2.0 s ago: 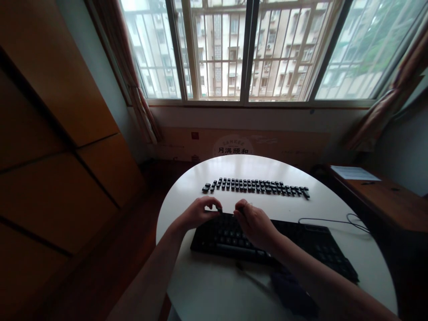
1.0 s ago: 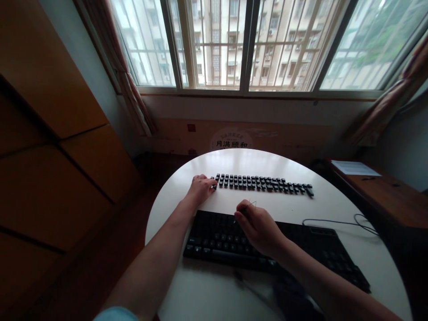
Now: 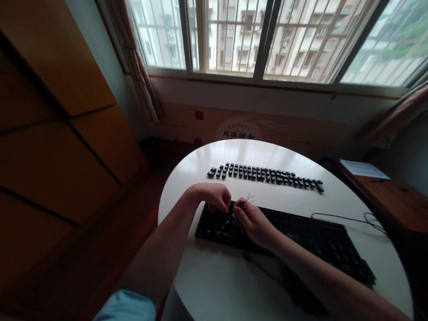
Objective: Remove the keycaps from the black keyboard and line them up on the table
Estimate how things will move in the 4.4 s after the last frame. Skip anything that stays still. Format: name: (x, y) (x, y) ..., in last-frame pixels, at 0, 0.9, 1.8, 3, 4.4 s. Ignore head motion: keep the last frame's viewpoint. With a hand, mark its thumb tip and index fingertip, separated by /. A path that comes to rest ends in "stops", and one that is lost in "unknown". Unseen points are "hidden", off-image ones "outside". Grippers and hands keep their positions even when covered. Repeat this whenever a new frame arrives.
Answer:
wire keycap puller: (241, 207) (249, 206) (259, 195) (262, 202) (266, 207)
black keycap: (229, 212) (241, 201) (231, 174) stops
left hand: (226, 213)/(226, 212) (243, 204)/(242, 202) (232, 179)/(232, 174) (228, 171)/(231, 169) (243, 207)/(244, 207)
right hand: (234, 209)/(235, 214) (244, 207)/(243, 207) (255, 196)/(257, 198) (256, 202)/(258, 204) (260, 207)/(259, 210)

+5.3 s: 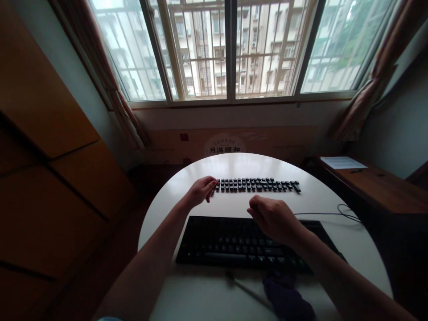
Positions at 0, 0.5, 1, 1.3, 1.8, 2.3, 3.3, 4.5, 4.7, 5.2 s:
wire keycap puller: (255, 208) (257, 207) (256, 209) (256, 209) (255, 211) (256, 211) (231, 229) (254, 215) (254, 213) hidden
black keycap: hidden hidden hidden hidden hidden hidden hidden (233, 208) (226, 208) (223, 192)
left hand: (219, 184)/(219, 187) (218, 182)/(221, 184) (217, 195)/(221, 194) (215, 192)/(222, 192) (216, 194)/(223, 190) (216, 192)/(220, 189) (238, 215)/(229, 215) (234, 206)/(230, 217) (227, 205)/(226, 217) (201, 181)/(205, 197)
right hand: (251, 209)/(253, 211) (250, 211)/(254, 212) (249, 212)/(253, 213) (249, 212)/(253, 214) (249, 214)/(253, 215) (250, 215)/(254, 215) (223, 236)/(226, 238) (260, 209)/(250, 217) (248, 205)/(241, 207) (225, 195)/(225, 192)

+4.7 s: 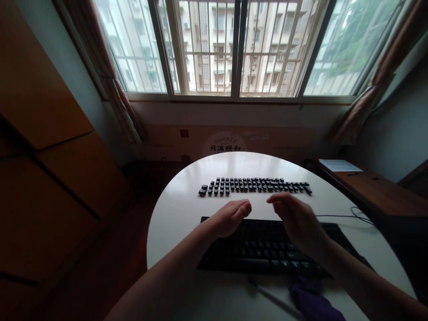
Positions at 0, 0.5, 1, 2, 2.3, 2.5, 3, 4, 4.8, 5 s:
black keycap: (248, 208) (237, 190) (232, 192) (235, 187) (232, 191) stops
left hand: (251, 205)/(247, 218) (219, 178)/(221, 195) (207, 174)/(210, 191) (212, 177)/(210, 192) (211, 176)/(209, 191) (211, 177)/(209, 191) (209, 176)/(207, 191) stops
right hand: (279, 205)/(269, 207) (240, 194)/(239, 191) (235, 194)/(233, 193) (239, 186)/(237, 186) (236, 191)/(233, 190) (235, 192)/(234, 191) (232, 182)/(232, 184) (233, 187)/(232, 187) stops

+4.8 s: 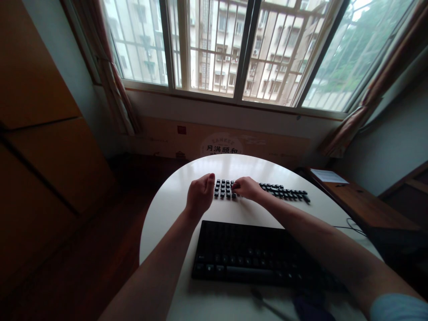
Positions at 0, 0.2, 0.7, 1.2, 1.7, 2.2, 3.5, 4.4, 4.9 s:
wire keycap puller: hidden hidden hidden hidden hidden (267, 233) (279, 232) (278, 226) (278, 230)
black keycap: hidden hidden hidden hidden hidden hidden (259, 236) (256, 214) (239, 197)
left hand: (213, 175)/(210, 191) (213, 175)/(210, 191) (214, 176)/(210, 190) (216, 177)/(210, 190) (215, 177)/(209, 190) (237, 205)/(229, 212) (253, 231)/(250, 226) (256, 214)/(258, 223) (238, 202)/(227, 218)
right hand: (235, 191)/(233, 191) (235, 192)/(233, 191) (240, 180)/(238, 181) (236, 191)/(233, 191) (234, 182)/(234, 185) (266, 230)/(262, 234) (268, 232)/(269, 240) (259, 218)/(254, 211) (241, 197)/(240, 195)

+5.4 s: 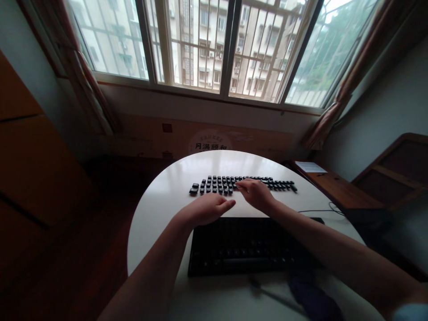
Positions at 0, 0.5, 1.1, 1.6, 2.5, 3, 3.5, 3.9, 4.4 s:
wire keycap puller: (271, 223) (272, 226) (268, 225) (278, 228) (274, 230) (278, 217) (281, 205) (283, 197) (283, 227)
black keycap: hidden hidden (263, 241) (257, 233) (255, 216) (245, 191) (235, 192) stops
left hand: (237, 204)/(221, 218) (242, 228)/(239, 219) (244, 231)/(237, 221) (245, 230)/(237, 221) (256, 220)/(252, 228) (233, 198)/(226, 211) (233, 202)/(223, 216) (238, 205)/(223, 219) (250, 234)/(233, 233)
right hand: (239, 187)/(236, 186) (267, 222)/(265, 228) (261, 227)/(264, 237) (270, 222)/(271, 233) (268, 223)/(257, 218) (247, 193)/(245, 191) (237, 192)/(235, 190) (272, 182)/(260, 191) (272, 220)/(276, 233)

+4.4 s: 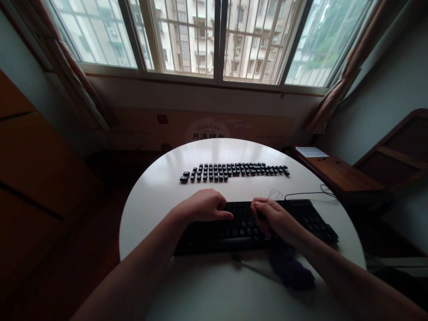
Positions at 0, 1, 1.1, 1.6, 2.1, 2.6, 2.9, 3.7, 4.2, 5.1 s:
wire keycap puller: (262, 209) (266, 212) (264, 214) (269, 209) (249, 197) hidden hidden (270, 211) (265, 213) (269, 225)
black keycap: hidden (245, 215) (242, 210) (237, 200) (231, 190) (231, 179) stops
black keycap: hidden hidden hidden hidden hidden hidden hidden hidden (261, 227) (243, 207)
left hand: (232, 217)/(217, 216) (236, 213)/(222, 217) (241, 210)/(228, 216) (238, 203)/(236, 208) (232, 192)/(235, 194) (229, 200)/(220, 209) (230, 199)/(220, 209) (229, 207)/(219, 204) (230, 209)/(220, 205) (245, 209)/(239, 214)
right hand: (252, 203)/(255, 215) (259, 201)/(259, 215) (259, 205)/(257, 217) (261, 206)/(251, 204) (233, 192)/(229, 187) (233, 178)/(230, 176) (232, 174)/(229, 171) (263, 205)/(262, 215) (259, 209)/(261, 219) (264, 226)/(256, 230)

